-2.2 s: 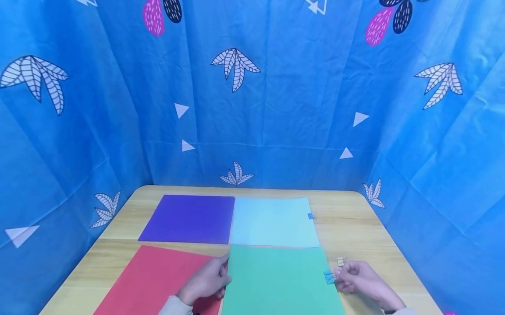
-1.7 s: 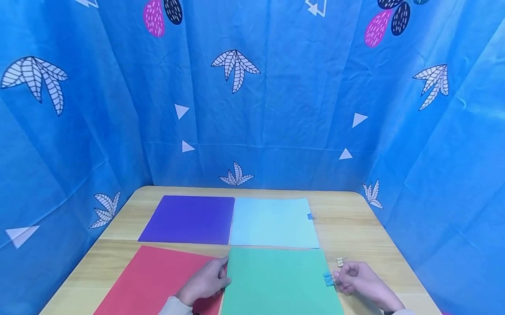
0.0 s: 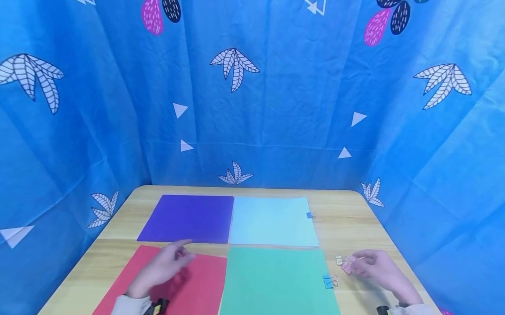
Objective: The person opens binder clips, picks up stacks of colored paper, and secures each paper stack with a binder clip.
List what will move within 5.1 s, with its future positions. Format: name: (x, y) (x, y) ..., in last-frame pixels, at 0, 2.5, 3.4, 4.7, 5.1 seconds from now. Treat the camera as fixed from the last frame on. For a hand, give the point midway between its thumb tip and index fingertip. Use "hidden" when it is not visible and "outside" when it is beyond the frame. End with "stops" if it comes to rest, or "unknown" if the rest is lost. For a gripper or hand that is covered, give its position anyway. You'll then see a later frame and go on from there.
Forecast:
red paper stack: (172, 287) (174, 281) (174, 281) hidden (159, 274)
left hand: (190, 248) (129, 279) (120, 277) unknown
right hand: (350, 259) (347, 269) stops

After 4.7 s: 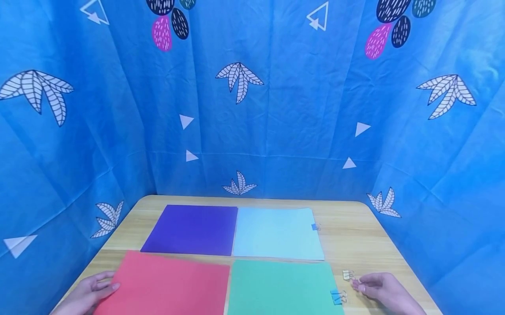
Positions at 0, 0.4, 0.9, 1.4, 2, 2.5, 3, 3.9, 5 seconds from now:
red paper stack: hidden (161, 283) (170, 271) (192, 263) (218, 258) (227, 262) (233, 267) (238, 270) (242, 273)
pink binder clip: (356, 284) (358, 284) (359, 276) (352, 262) (333, 257) (321, 261) (315, 265) (309, 266) (303, 267)
right hand: (354, 286) (355, 284) (359, 276) (352, 262) (334, 257) (321, 263) (314, 267) (307, 268) (301, 271)

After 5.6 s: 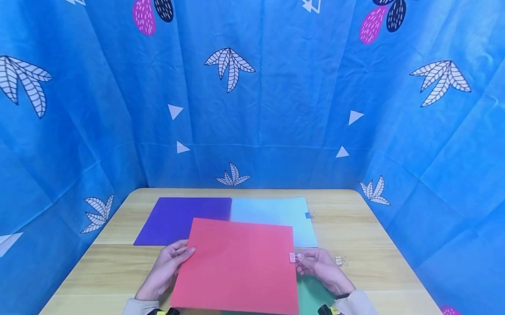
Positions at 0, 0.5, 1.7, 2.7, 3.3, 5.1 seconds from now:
red paper stack: (238, 264) (238, 266) (212, 277) (166, 286) (158, 290) (175, 285)
pink binder clip: (293, 257) (293, 258) (268, 260) (223, 273) (217, 278) (217, 283)
left hand: (191, 247) (189, 247) (159, 257) (111, 271) (108, 274) (90, 281)
right hand: (291, 261) (291, 262) (265, 263) (220, 273) (218, 278) (276, 246)

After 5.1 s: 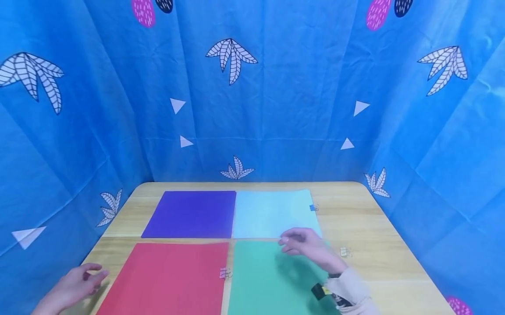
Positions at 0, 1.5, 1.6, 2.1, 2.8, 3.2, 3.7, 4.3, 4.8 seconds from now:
left hand: (99, 274) (156, 225) (157, 225) (156, 226) (152, 232) (151, 224) (144, 221) (141, 216) (139, 215)
right hand: (280, 239) (344, 255) (344, 255) (344, 255) (346, 256) (347, 258) (347, 252) stops

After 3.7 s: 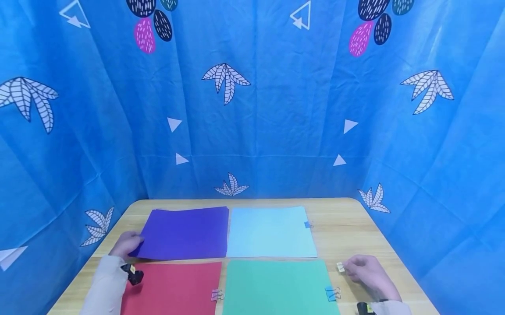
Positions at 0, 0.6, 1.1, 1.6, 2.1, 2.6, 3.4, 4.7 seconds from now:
purple paper stack: (185, 233) (182, 231) (179, 227) (174, 223) (171, 220) (180, 218) (205, 221) (224, 234)
yellow binder clip: (340, 267) (341, 266) (344, 265) (345, 263) (343, 262) (341, 259) (341, 258) (321, 237)
left hand: (137, 238) (135, 233) (132, 231) (126, 230) (119, 229) (126, 227) (153, 229) (175, 240)
right hand: (342, 267) (342, 267) (344, 266) (344, 264) (342, 263) (340, 260) (340, 260) (322, 240)

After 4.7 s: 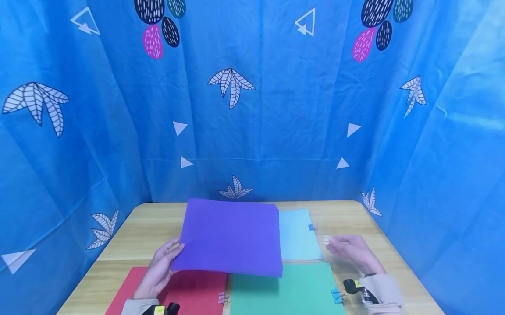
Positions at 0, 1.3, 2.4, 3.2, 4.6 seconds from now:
purple paper stack: (230, 236) (238, 242) (239, 243) stops
yellow binder clip: (327, 240) (303, 239) (294, 242) (292, 242) (288, 240)
left hand: (181, 243) (187, 246) (189, 245) stops
right hand: (328, 243) (301, 240) (293, 246) (290, 246) (288, 241)

